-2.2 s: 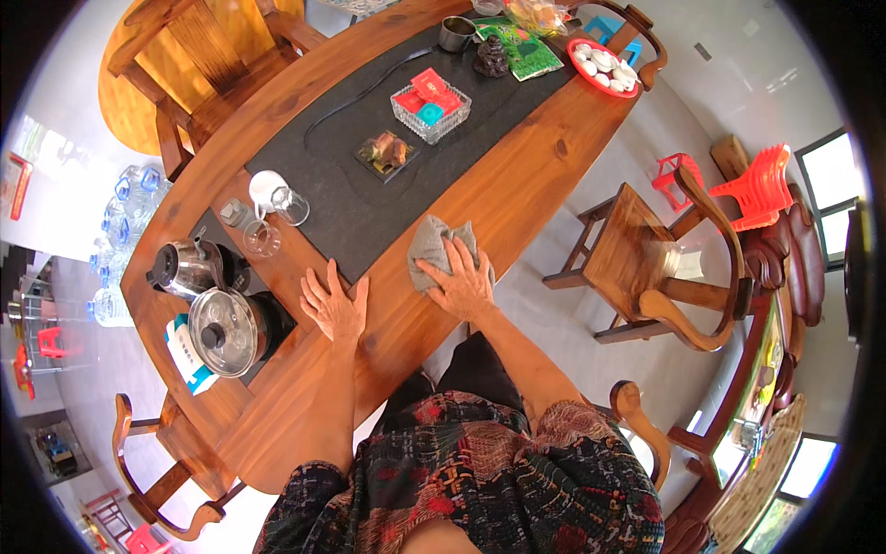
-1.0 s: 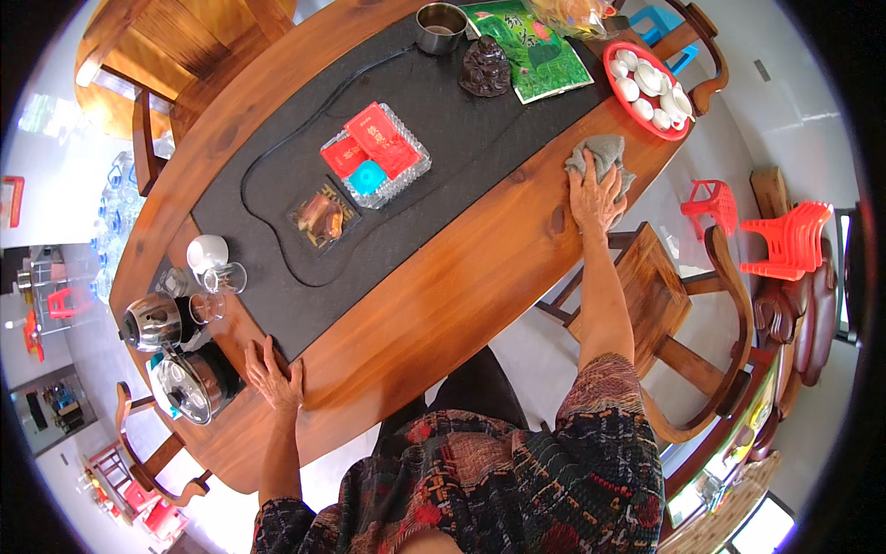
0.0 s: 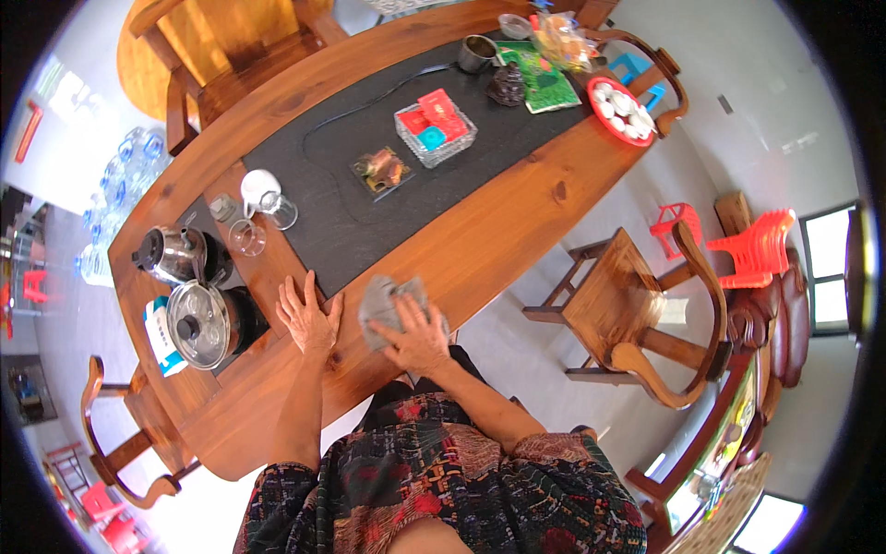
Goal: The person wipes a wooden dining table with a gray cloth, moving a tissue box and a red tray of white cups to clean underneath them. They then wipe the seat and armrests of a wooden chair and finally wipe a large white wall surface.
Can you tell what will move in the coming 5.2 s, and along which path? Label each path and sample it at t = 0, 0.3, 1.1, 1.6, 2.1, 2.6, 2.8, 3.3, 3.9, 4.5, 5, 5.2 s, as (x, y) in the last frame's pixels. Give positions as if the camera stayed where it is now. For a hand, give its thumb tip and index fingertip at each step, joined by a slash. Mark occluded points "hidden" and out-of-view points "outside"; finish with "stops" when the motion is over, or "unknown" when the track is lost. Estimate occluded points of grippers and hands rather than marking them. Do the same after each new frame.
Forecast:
gray cloth: (393, 309) (448, 232) (496, 144) (408, 248) (331, 184) (313, 129) (339, 108) (409, 92) (293, 144) (312, 169) (340, 224) (308, 251)
left hand: (339, 295)/(309, 273) (339, 299)/(310, 276) (337, 306)/(309, 282) (348, 296)/(316, 273) (350, 302)/(320, 278) (347, 312)/(321, 288) (345, 314)/(320, 289) (344, 313)/(321, 288) (347, 311)/(323, 286) (344, 302)/(319, 278) (348, 296)/(303, 276) (333, 300)/(289, 283)
right hand: (385, 346)/(372, 320) (431, 264)/(429, 235) (488, 167)/(482, 148) (404, 284)/(393, 257) (320, 213)/(317, 189) (314, 157)/(302, 138) (340, 135)/(328, 117) (389, 112)/(401, 82) (300, 171)/(283, 154) (318, 207)/(304, 187) (339, 266)/(328, 243) (316, 290)/(305, 275)

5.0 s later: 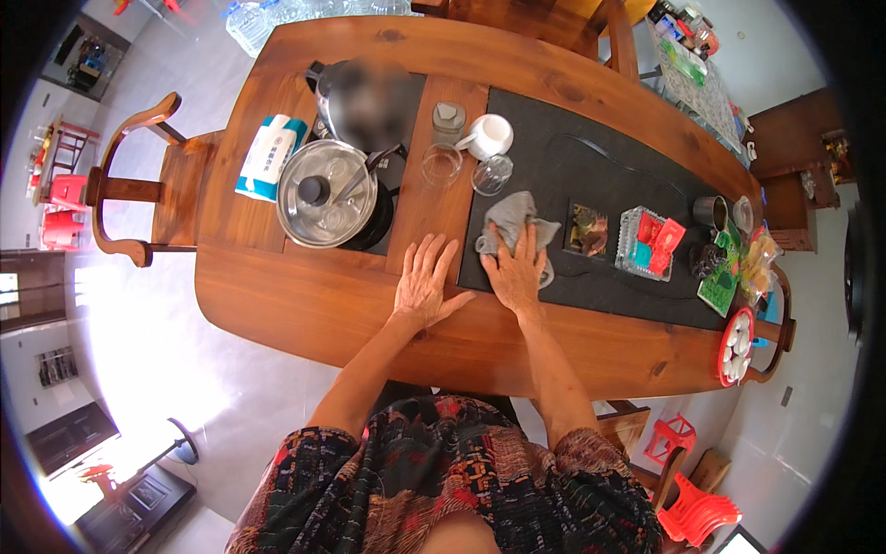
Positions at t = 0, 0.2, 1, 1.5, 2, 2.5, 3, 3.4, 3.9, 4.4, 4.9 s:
gray cloth: (516, 229) (471, 220) (344, 304) (499, 285) (487, 328) (391, 351) (595, 355) (658, 291) (660, 212) (661, 223) (667, 283)
left hand: (470, 293)/(454, 241) (459, 287)/(441, 240) (322, 304)/(299, 279) (351, 317)/(321, 281) (350, 313)/(324, 277) (347, 309)/(316, 277) (523, 329)/(518, 287) (578, 340)/(569, 275) unknown
right hand: (482, 258)/(490, 230) (446, 256)/(447, 234) (332, 347)/(322, 329) (470, 306)/(480, 276) (452, 339)/(469, 327) (387, 389)/(388, 381) (570, 376)/(579, 361) (636, 299)/(649, 279) (641, 215)/(650, 197) (639, 231)/(650, 210) (647, 287)/(660, 269)

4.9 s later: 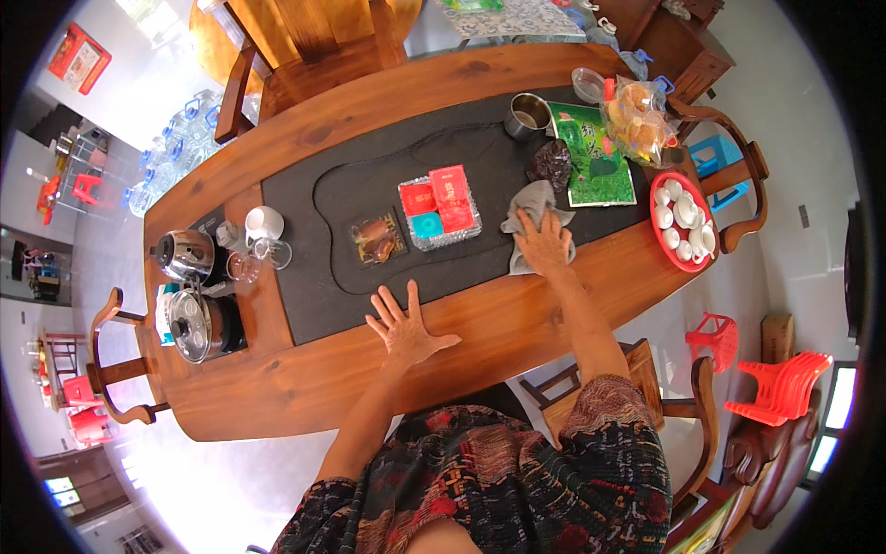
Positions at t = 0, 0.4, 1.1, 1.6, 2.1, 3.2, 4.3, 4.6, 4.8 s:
gray cloth: (537, 219) (506, 249) (575, 244) (601, 284) (638, 296) (650, 226) (672, 253) (632, 269) (617, 275)
red tray of white cups: (682, 222) (682, 222) (682, 222) (682, 222) (683, 222) (618, 272) (584, 273) (551, 263) (543, 255)
right hand: (516, 237)/(520, 211) (483, 276)/(488, 247) (555, 270)/(559, 240) (586, 314)/(587, 284) (634, 322)/(633, 301) (646, 256)/(640, 230) (652, 263)/(661, 247) (612, 294)/(618, 267) (600, 307)/(601, 279)

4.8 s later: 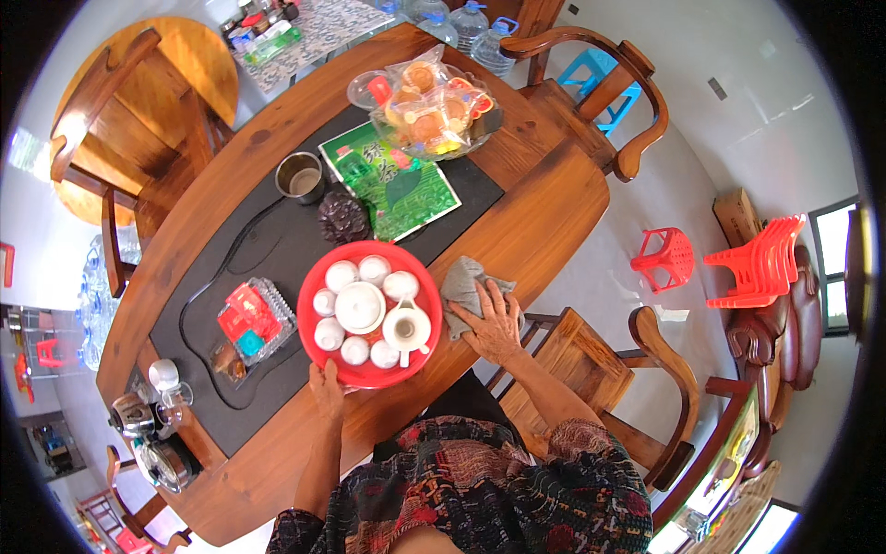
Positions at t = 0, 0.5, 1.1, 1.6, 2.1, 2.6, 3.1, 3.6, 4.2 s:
gray cloth: (473, 288) (525, 171) (582, 209) (482, 325) (377, 423) (341, 403) (284, 412) (317, 394) (326, 434)
left hand: (328, 359)/(330, 357) (319, 390)/(314, 386) (382, 414)/(338, 384) (358, 443)/(331, 413) (330, 455)/(304, 433) (338, 457)/(309, 433) (315, 452)/(275, 440) (326, 427)/(309, 414) (343, 427)/(330, 421)
right hand: (467, 329)/(453, 302) (515, 200)/(513, 177) (559, 215)/(575, 205) (448, 335)/(473, 317) (362, 445)/(364, 418) (345, 426)/(346, 413) (297, 421)/(290, 419) (334, 400)/(321, 385) (333, 417)/(320, 397)

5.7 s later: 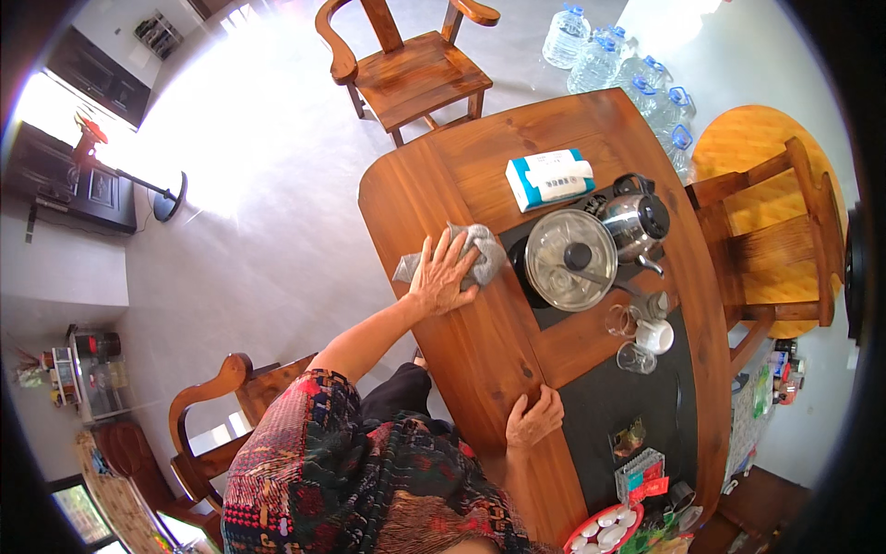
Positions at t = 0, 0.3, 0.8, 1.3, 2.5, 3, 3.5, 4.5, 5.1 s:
gray cloth: (460, 258) (441, 181) (371, 174) (418, 322) (444, 192) (500, 343) (523, 386) (536, 534) (500, 458)
left hand: (475, 288)/(475, 249) (463, 206)/(454, 170) (398, 190)/(360, 174) (443, 323)/(421, 320) (480, 209)/(466, 176) (504, 388)/(518, 350) (508, 345)/(517, 334) (520, 501)/(555, 492) (534, 494)/(558, 471)
right hand: (526, 397)/(545, 387) (527, 403)/(547, 391) (527, 400)/(547, 390) (527, 391)/(540, 382) (518, 409)/(538, 399) (532, 404)/(554, 400) (488, 364)/(525, 363) (545, 538)/(524, 547) (512, 456)/(501, 453)

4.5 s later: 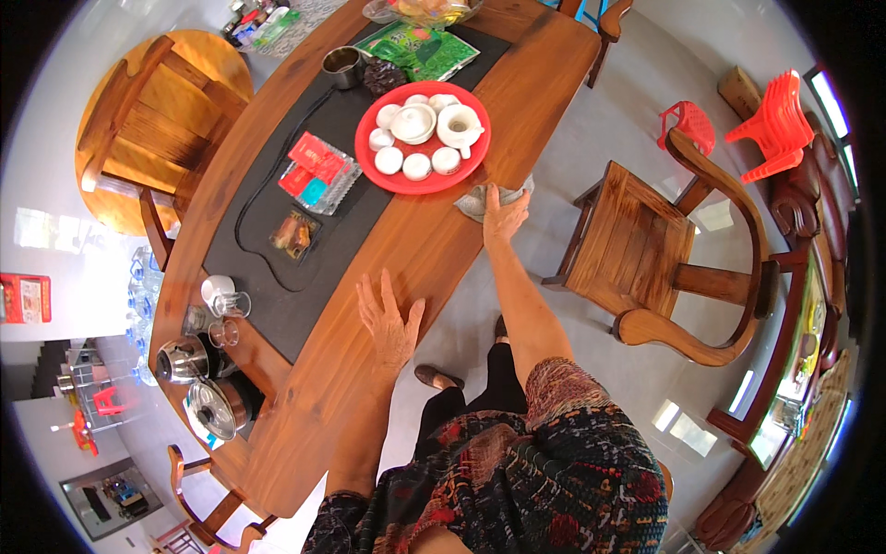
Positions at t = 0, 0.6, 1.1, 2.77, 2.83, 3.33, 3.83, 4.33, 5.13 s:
gray cloth: (493, 199) (417, 322) (642, 311) (648, 333) (649, 333) (714, 357) (730, 326) (730, 339) (745, 267)
left hand: (419, 303)/(382, 274) (415, 279)/(387, 261) (427, 284)/(384, 254) (592, 344)/(620, 299) (596, 345)/(625, 300) (596, 347)/(628, 306) (584, 341)/(610, 306) (599, 337)/(615, 310) (721, 348)/(713, 314)
right hand: (488, 187)/(527, 191) (399, 322)/(418, 318) (611, 320)/(626, 299) (627, 313)/(655, 326) (629, 313)/(657, 326) (701, 343)/(721, 354) (732, 315)/(739, 311) (719, 339)/(739, 331) (740, 270)/(747, 259)

